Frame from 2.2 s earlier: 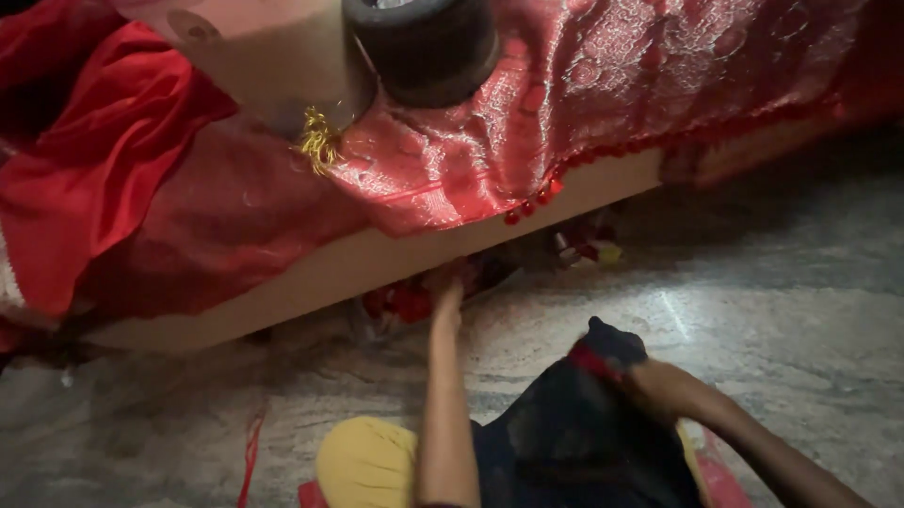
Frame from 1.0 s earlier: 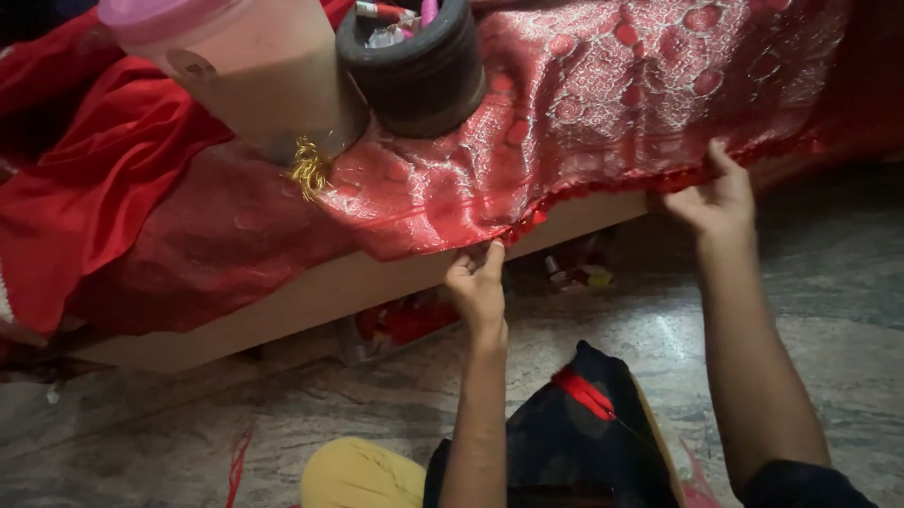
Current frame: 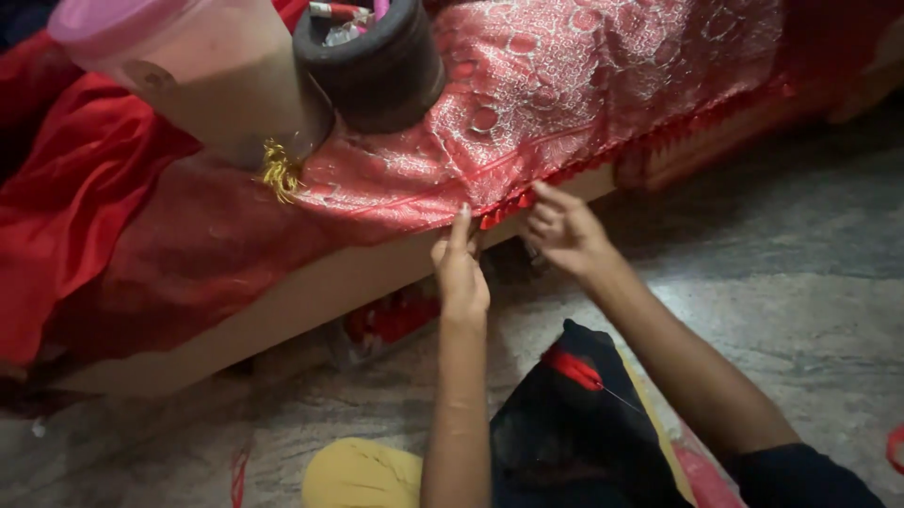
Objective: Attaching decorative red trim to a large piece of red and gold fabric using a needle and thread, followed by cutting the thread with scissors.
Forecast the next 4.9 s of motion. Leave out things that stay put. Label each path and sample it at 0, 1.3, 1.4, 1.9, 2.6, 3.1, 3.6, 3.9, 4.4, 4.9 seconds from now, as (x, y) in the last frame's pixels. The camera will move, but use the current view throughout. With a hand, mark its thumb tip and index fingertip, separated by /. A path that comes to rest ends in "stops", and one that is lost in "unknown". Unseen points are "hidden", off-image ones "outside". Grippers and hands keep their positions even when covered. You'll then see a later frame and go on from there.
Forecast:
red and gold brocade fabric: (558, 102) (555, 96) (564, 91) (550, 94) (552, 86) (550, 90) (542, 88) (553, 92) (567, 92) (559, 100)
red thread bundle: (573, 368) hidden hidden hidden hidden hidden hidden (451, 243) (438, 184) (467, 257)
long metal needle: (621, 399) hidden hidden hidden hidden hidden hidden (447, 217) (425, 122) hidden
left hand: (463, 214)/(469, 219) (451, 220)/(461, 236) (447, 223)/(455, 236) (441, 225)/(447, 227) (430, 222)/(449, 226) (426, 205)/(448, 239) (456, 233)/(457, 216) (445, 235)/(453, 219) (451, 231)/(460, 222) (451, 226)/(440, 234)
right hand: (543, 187)/(541, 191) (522, 276)/(511, 263) (498, 248)/(492, 243) (472, 242)/(466, 241) (452, 219)/(446, 206) (462, 215)/(453, 224) (456, 212)/(446, 204) (458, 178)/(449, 183) (442, 81)/(434, 86) (497, 249)/(489, 255)

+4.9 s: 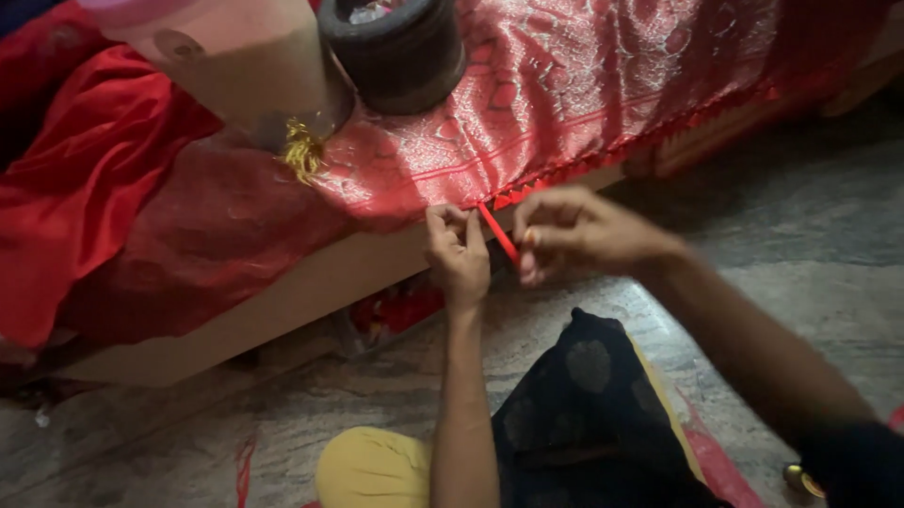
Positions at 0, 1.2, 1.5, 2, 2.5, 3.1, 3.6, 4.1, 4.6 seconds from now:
red and gold brocade fabric: (579, 87) (559, 77) (566, 72) (573, 80) (566, 77) (563, 91) (534, 98) (557, 72) (564, 79)
red thread bundle: (499, 234) (496, 225) (491, 239) (495, 242) (496, 240) (489, 238) (481, 221) (486, 230) (489, 236)
dark comb: hidden hidden hidden (546, 245) (536, 236) (560, 233) (560, 390) (570, 419) (570, 419)
left hand: (473, 209)/(462, 217) (486, 212)/(498, 224) (475, 213)/(484, 214) (479, 215)/(487, 215) (480, 212)/(486, 209) (481, 209)/(490, 207) (480, 215)/(491, 211) (490, 236)/(486, 222) (486, 226)/(497, 230)
right hand: (529, 226)/(520, 233) (496, 232)/(488, 235) (541, 426)/(540, 414) (551, 267)/(531, 247) (554, 249)/(540, 235) (539, 226)/(515, 223) (567, 361)/(562, 359) (485, 215)/(481, 232) (494, 235)/(477, 241)

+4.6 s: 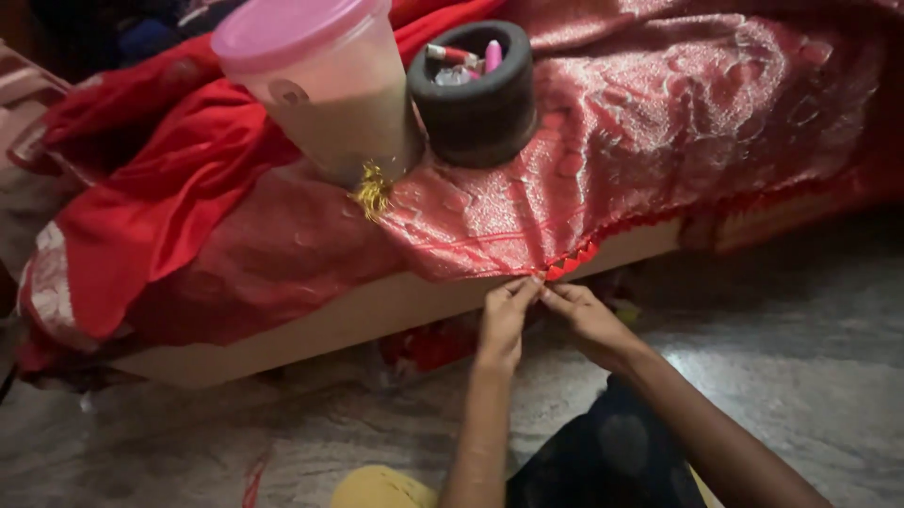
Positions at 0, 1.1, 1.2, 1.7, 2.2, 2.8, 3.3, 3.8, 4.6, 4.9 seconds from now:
red and gold brocade fabric: (629, 148) (641, 134) (641, 129) (659, 138) (643, 135) (637, 141) (641, 145) (634, 158) (626, 171) (614, 179)
red thread bundle: (538, 289) hidden hidden hidden hidden hidden (541, 266) (543, 267) (536, 270) (536, 274)
gold thread strand: hidden hidden hidden hidden (423, 189) hidden hidden hidden hidden outside
left hand: (536, 279)/(546, 284) (547, 280)/(550, 291) (547, 280)/(549, 290) (545, 276)/(546, 280) (541, 274)/(545, 272) (537, 272)/(537, 271) (536, 263)/(535, 265) (538, 265)/(536, 261) (532, 268)/(530, 265) (531, 274)/(530, 269)
right hand: (543, 289)/(525, 293) (420, 159)/(415, 162) (424, 147)/(421, 154) (450, 184)/(444, 179) (431, 187)/(429, 177) (490, 304)/(485, 300) outside outside outside outside

